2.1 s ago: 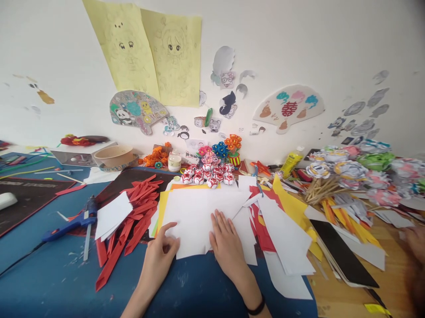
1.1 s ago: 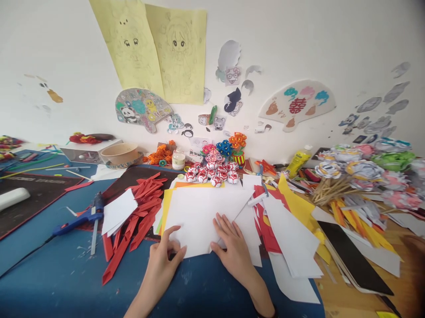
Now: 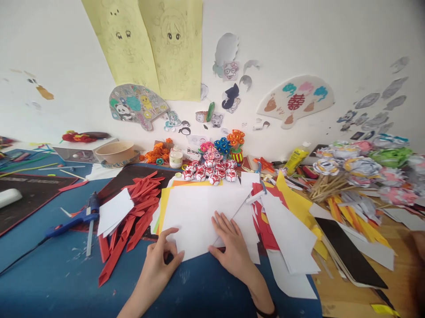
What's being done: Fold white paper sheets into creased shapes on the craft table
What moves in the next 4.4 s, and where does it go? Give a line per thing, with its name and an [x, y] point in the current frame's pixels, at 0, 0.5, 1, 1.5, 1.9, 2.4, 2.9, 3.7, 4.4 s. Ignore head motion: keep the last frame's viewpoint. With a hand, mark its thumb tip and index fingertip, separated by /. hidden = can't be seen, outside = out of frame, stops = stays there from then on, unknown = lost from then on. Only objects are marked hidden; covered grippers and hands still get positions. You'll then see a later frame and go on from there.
rectangular white paper strip: [191, 226] [187, 231] [189, 235] [193, 249] [201, 221] [212, 193] [275, 222] [285, 234] [285, 234]
diagonally creased white paper square: [224, 208] [224, 208] [224, 208] [224, 208] [224, 208] [224, 208] [224, 208] [211, 211] [212, 199]
left hand: [183, 249]/[178, 231] [179, 251]/[176, 234] [175, 253]/[176, 243] [182, 273]/[182, 251] [188, 225]/[183, 207] [200, 188]/[200, 195] [218, 214]/[219, 204] [217, 227]/[219, 198] [203, 213]/[221, 200]
right hand: [213, 245]/[211, 217] [212, 245]/[211, 217] [216, 237]/[212, 236] [205, 237]/[203, 224] [212, 214]/[210, 194] [223, 196]/[225, 183] [296, 227]/[292, 214] [228, 196]/[221, 193] [236, 192]/[231, 186]

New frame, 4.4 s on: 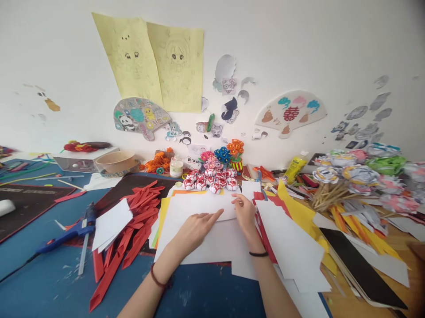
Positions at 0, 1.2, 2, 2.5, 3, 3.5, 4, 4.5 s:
diagonally creased white paper square: [214, 208] [226, 212] [226, 212] [206, 201] [210, 214] [213, 209] [203, 208] [207, 211]
left hand: [205, 224]/[223, 210] [201, 213]/[210, 210] [200, 217]/[208, 218] [191, 200]/[191, 193] [200, 211]/[198, 199] [216, 228]/[213, 217] [199, 224]/[204, 225] [204, 219]/[201, 224]
right hand: [238, 201]/[233, 195] [251, 198]/[249, 186] [252, 190]/[266, 181] stops

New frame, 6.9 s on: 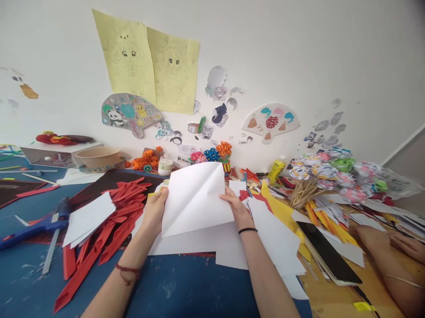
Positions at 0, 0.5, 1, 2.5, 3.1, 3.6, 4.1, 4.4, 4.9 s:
diagonally creased white paper square: [195, 199] [202, 200] [198, 205] [196, 207] [190, 183] [203, 190] [194, 194] [203, 198] [208, 194]
left hand: [171, 188]/[173, 194] [196, 206]/[190, 189] [187, 200]/[187, 203] [184, 203]/[183, 203] [182, 195]/[179, 189] [185, 200]/[189, 182] [173, 195]/[173, 192] [181, 203]/[196, 189] [182, 207]/[200, 192]

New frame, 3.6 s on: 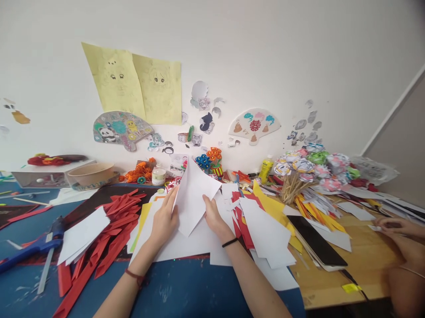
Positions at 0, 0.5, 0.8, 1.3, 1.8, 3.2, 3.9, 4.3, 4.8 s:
diagonally creased white paper square: [194, 194] [186, 199] [194, 202] [199, 198] [201, 198] [198, 207] [182, 229] [181, 229] [180, 237]
left hand: [177, 206]/[179, 188] [166, 202]/[166, 200] [174, 209]/[186, 194] [174, 212]/[190, 196] [180, 216]/[197, 199] [190, 222]/[193, 198] [183, 209]/[179, 202] [183, 208]/[179, 200] [180, 205]/[185, 206]
right hand: [204, 196]/[202, 193] [204, 196]/[203, 195] [205, 195]/[204, 193] [206, 196]/[204, 191] [204, 198]/[209, 187] [203, 197]/[200, 194] [195, 203]/[194, 205] [196, 197]/[195, 202] [196, 196]/[198, 203]

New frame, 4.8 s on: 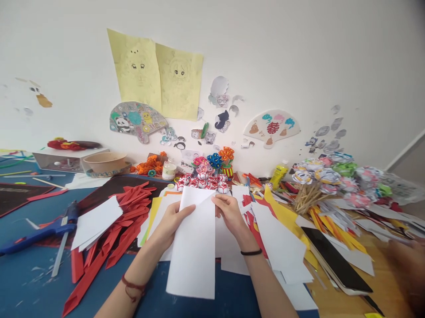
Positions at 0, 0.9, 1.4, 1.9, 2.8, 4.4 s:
left hand: [196, 205]/[199, 206] [199, 207]/[197, 209] [199, 205]/[196, 213] [199, 204]/[195, 216] [199, 206]/[196, 213] [191, 200]/[186, 212]

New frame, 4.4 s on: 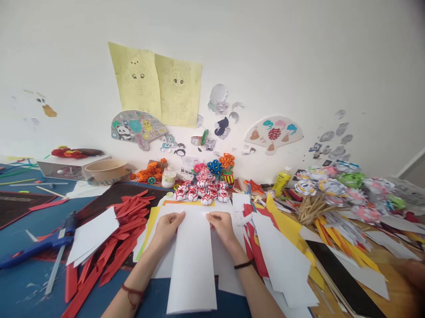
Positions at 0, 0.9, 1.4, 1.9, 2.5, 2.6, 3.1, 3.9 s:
diagonally creased white paper square: [193, 260] [196, 263] [195, 258] [197, 250] [201, 238] [200, 235] [206, 227] [211, 224]
left hand: [189, 214]/[183, 225] [184, 212]/[182, 217] [190, 216]/[182, 228] [191, 218]/[180, 229] [193, 222]/[182, 234] [192, 222]/[181, 234] [195, 224]/[186, 235] [194, 230]/[183, 246]
right hand: [207, 214]/[210, 225] [206, 214]/[207, 223] [208, 212]/[207, 220] [212, 209]/[212, 217] [218, 205]/[219, 215] [219, 204]/[220, 213] [225, 202]/[226, 212] [232, 200]/[231, 208]

